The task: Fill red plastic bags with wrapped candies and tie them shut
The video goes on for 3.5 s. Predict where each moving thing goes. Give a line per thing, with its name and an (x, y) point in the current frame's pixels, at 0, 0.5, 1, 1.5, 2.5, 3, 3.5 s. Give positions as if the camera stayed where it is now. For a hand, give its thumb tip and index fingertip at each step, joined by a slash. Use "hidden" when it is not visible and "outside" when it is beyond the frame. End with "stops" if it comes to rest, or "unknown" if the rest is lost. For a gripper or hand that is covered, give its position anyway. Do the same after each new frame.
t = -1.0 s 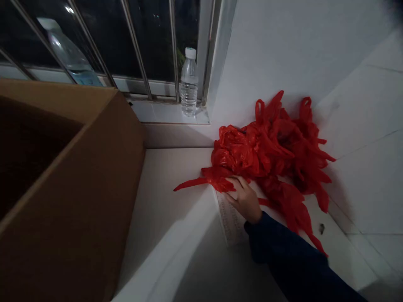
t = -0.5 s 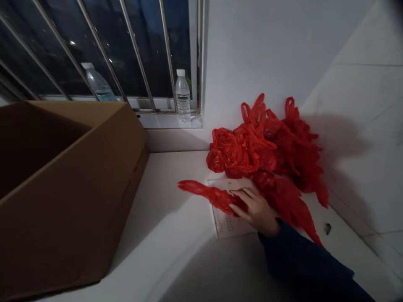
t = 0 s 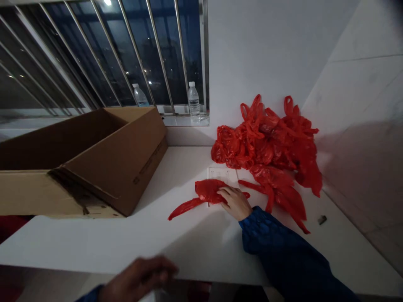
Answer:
left hand: (169, 267)/(174, 271) (202, 185)/(202, 184) (201, 187)/(199, 178) (197, 184)/(196, 173) (208, 194)/(210, 183) (199, 185)/(200, 178) (207, 186)/(205, 186)
right hand: (220, 201)/(216, 194) (224, 180)/(222, 182) (221, 188)/(219, 185) (213, 191)/(215, 176) (210, 198)/(211, 183) (212, 194)/(214, 179) (228, 188)/(227, 190)

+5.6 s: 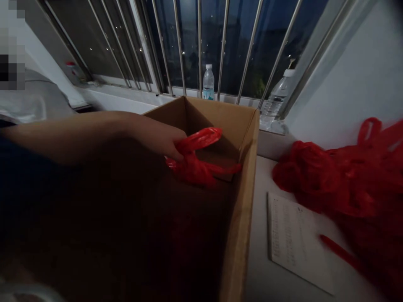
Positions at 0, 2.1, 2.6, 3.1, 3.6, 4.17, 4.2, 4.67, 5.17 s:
red plastic bag of candies: hidden (367, 252) (292, 243) (299, 239) (279, 237) (279, 237) (279, 237) (282, 235) (286, 245)
large open cardboard box: (157, 206) (188, 154) stops
left hand: (180, 157)/(178, 163) (310, 274)/(317, 252) (293, 260)/(290, 231) (286, 232)/(288, 212) (278, 230)/(286, 213) (274, 230)/(284, 213) (274, 230)/(283, 213) (280, 228)/(286, 217) (273, 220)/(281, 214)

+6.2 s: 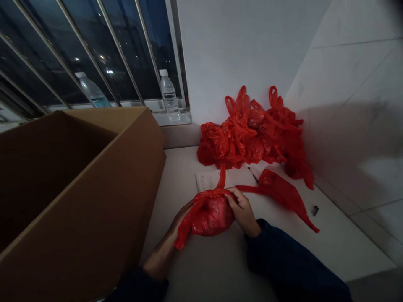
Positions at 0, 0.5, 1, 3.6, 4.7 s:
red plastic bag of candies: (281, 190) (281, 190) (281, 190) (281, 190) (257, 188)
right hand: (225, 194)/(222, 195) (219, 206)/(216, 192) (222, 210)/(220, 192) unknown

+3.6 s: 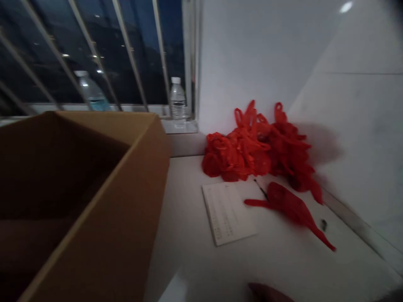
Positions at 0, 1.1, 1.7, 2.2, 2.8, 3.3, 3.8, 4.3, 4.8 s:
red plastic bag of candies: (290, 206) (273, 204) (223, 219) (225, 222) (224, 221) (227, 240) (223, 218) (227, 218) (232, 219)

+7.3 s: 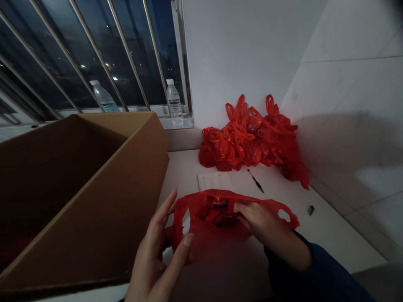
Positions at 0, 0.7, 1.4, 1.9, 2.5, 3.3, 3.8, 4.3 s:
red plastic bag of candies: (219, 223) (219, 224) (214, 224) (211, 223) (220, 216) (232, 201) (224, 201) (218, 200)
left hand: (188, 231)/(172, 194) (190, 237)/(175, 200) (187, 236)/(173, 201) (187, 232)/(175, 199) (182, 239)/(174, 202) (184, 153)/(176, 137) (220, 170)/(213, 146) (206, 174)/(209, 161)

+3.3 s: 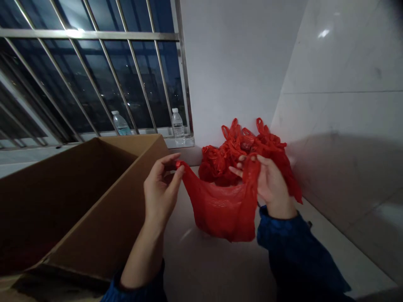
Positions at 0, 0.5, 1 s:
red plastic bag of candies: (222, 208) (217, 209) (213, 210)
left hand: (184, 168)/(179, 156) (213, 182)/(207, 162) (204, 187)/(206, 176)
right hand: (258, 156)/(247, 161) (212, 175)/(205, 177) (212, 193)/(206, 187)

